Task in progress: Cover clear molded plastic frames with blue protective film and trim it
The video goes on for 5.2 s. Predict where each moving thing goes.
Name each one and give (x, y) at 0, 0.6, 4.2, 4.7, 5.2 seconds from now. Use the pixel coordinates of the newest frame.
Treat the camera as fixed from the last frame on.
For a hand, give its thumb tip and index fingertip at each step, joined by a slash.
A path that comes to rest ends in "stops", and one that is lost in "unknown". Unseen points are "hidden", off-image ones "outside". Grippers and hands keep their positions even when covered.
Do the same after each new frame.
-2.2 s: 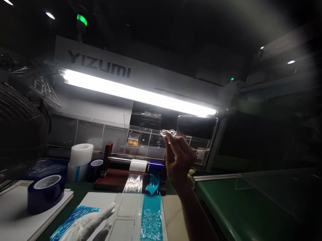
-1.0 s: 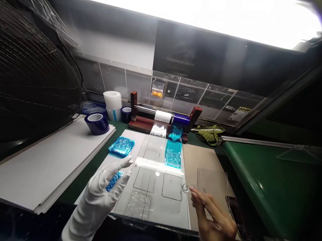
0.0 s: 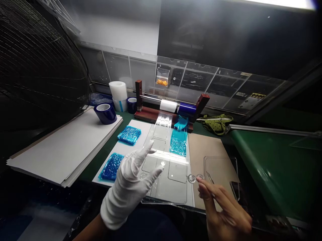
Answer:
clear molded plastic frame: (165, 179) (161, 179) (158, 181) (163, 189) (159, 188)
clear molded plastic frame: (221, 179) (217, 175) (215, 186) (221, 196) (214, 194)
S-shaped clear plastic runner: (196, 179) (192, 175) (186, 182) (192, 192) (187, 190)
left hand: (159, 167)/(153, 143) (139, 152)/(151, 141) (124, 181)/(121, 164) (140, 179)/(138, 159) (138, 180)/(137, 158)
right hand: (202, 185)/(198, 179) (198, 182)/(194, 176) (198, 191)/(188, 187) (204, 203)/(195, 197) (197, 200)/(190, 194)

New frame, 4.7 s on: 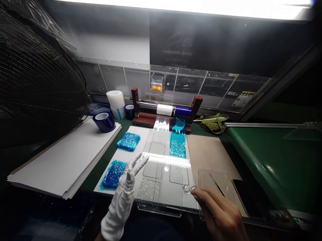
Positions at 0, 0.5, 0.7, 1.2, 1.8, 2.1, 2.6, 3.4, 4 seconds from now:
clear molded plastic frame: (162, 189) (158, 189) (158, 187) (158, 185) (148, 179) (148, 182) (150, 182) (155, 183) (150, 185)
clear molded plastic frame: (216, 191) (210, 189) (209, 187) (205, 184) (201, 186) (198, 185) (184, 186) (190, 188) (194, 189)
S-shaped clear plastic runner: (190, 189) (185, 188) (184, 186) (180, 184) (171, 180) (171, 180) (168, 174) (170, 175) (171, 185)
left hand: (139, 182)/(137, 163) (138, 183)/(136, 162) (135, 177)/(132, 156) (160, 217)/(155, 156) (148, 195)/(152, 154) (144, 196)/(147, 153) (159, 207)/(154, 159) (156, 206)/(159, 158) (145, 202)/(163, 164)
right hand: (201, 199)/(192, 195) (195, 197)/(187, 192) (194, 194)/(186, 191) (189, 189)/(181, 187) (200, 211)/(203, 162) (195, 214)/(193, 160) (191, 216)/(193, 164) unknown

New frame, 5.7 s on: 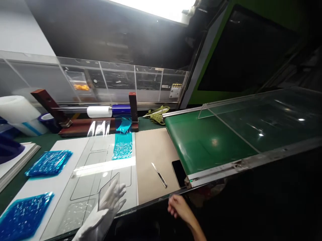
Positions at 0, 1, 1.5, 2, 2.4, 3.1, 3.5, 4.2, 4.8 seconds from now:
clear molded plastic frame: (109, 193) (104, 212) (109, 217) (116, 209) (107, 189) (102, 198) (92, 186) (86, 185) (86, 186)
slim trimming knife: (159, 175) (124, 203) (126, 207) (148, 180) (156, 170) (164, 170) stops
left hand: (109, 191)/(112, 181) outside/(108, 174) outside/(115, 177) (110, 236)/(118, 170) (105, 204)/(107, 165) (70, 186)/(109, 185) (48, 220)/(79, 213) outside/(63, 230) unknown

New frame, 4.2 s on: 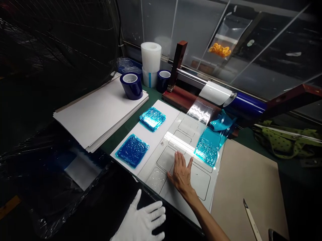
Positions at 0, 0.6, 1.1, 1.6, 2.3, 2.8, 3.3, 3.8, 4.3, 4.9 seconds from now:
slim trimming knife: (253, 221) (253, 221) (253, 221) (253, 221) (253, 221) (250, 219) (184, 188) (169, 171) (197, 196) (220, 223)
blue protective film strip: (212, 139) (212, 139) (211, 137) (214, 148) (208, 160) stops
plastic frame covered in blue film: (206, 152) (205, 151) (203, 151) (201, 173) (187, 204) stops
plastic frame with wrinkled clear film: (156, 179) (156, 179) (156, 179) (156, 179) (156, 179) (156, 179) (156, 179) (156, 179) (156, 179) (160, 186)
right hand: (171, 168)/(175, 153) (223, 145)/(223, 145) (221, 142)/(220, 142) (220, 172)/(223, 163) (238, 215)/(239, 208) (254, 216)/(243, 213) (174, 179)/(170, 179) (163, 167)/(161, 170) (189, 189)/(186, 192) (221, 227)/(217, 222)

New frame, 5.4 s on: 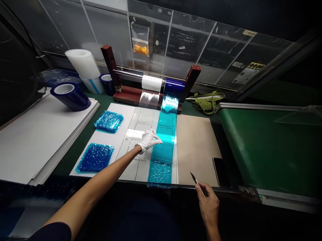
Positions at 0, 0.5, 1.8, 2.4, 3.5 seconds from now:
slim trimming knife: (199, 187) (196, 179) (186, 176) (178, 195) (173, 175)
plastic frame covered in blue film: (160, 173) (160, 173) (160, 173) (163, 181) (97, 156)
plastic frame with wrinkled clear film: (158, 142) (163, 150) stops
left hand: (163, 135)/(161, 132) (155, 154)/(152, 147) (167, 194)/(158, 164) (157, 192)/(159, 170) (86, 151)/(87, 151)
right hand: (197, 184)/(196, 184) (192, 173)/(189, 174) (181, 172)/(179, 174) (170, 181)/(170, 182) (169, 168)/(170, 164)

